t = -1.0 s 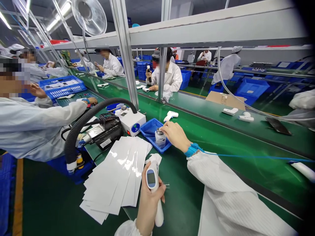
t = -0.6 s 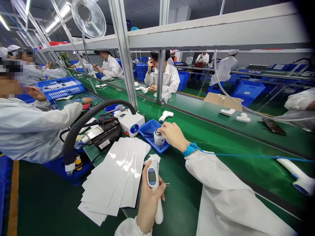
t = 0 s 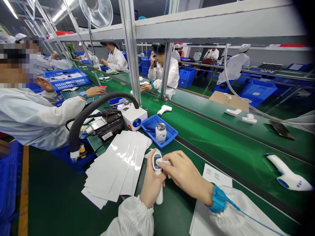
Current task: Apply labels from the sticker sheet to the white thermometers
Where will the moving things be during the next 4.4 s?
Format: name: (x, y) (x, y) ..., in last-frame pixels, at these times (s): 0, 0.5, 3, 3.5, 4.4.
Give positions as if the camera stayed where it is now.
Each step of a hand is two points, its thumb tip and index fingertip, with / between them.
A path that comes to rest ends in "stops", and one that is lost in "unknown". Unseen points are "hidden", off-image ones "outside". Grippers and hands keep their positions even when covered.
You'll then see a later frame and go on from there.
white infrared thermometer: (158, 170) (161, 171) (194, 195) (202, 202) (216, 212)
white wiping cloth: (166, 165) (172, 179) (189, 154) stops
small clear film label: hidden hidden (213, 208) (224, 217) hidden
left hand: (168, 171)/(156, 150) (169, 173)/(159, 151) (211, 200)/(187, 164) unknown
right hand: (163, 167)/(158, 165) (170, 166)/(163, 164) (234, 222)/(218, 211) (226, 214)/(225, 218) (223, 205)/(222, 207)

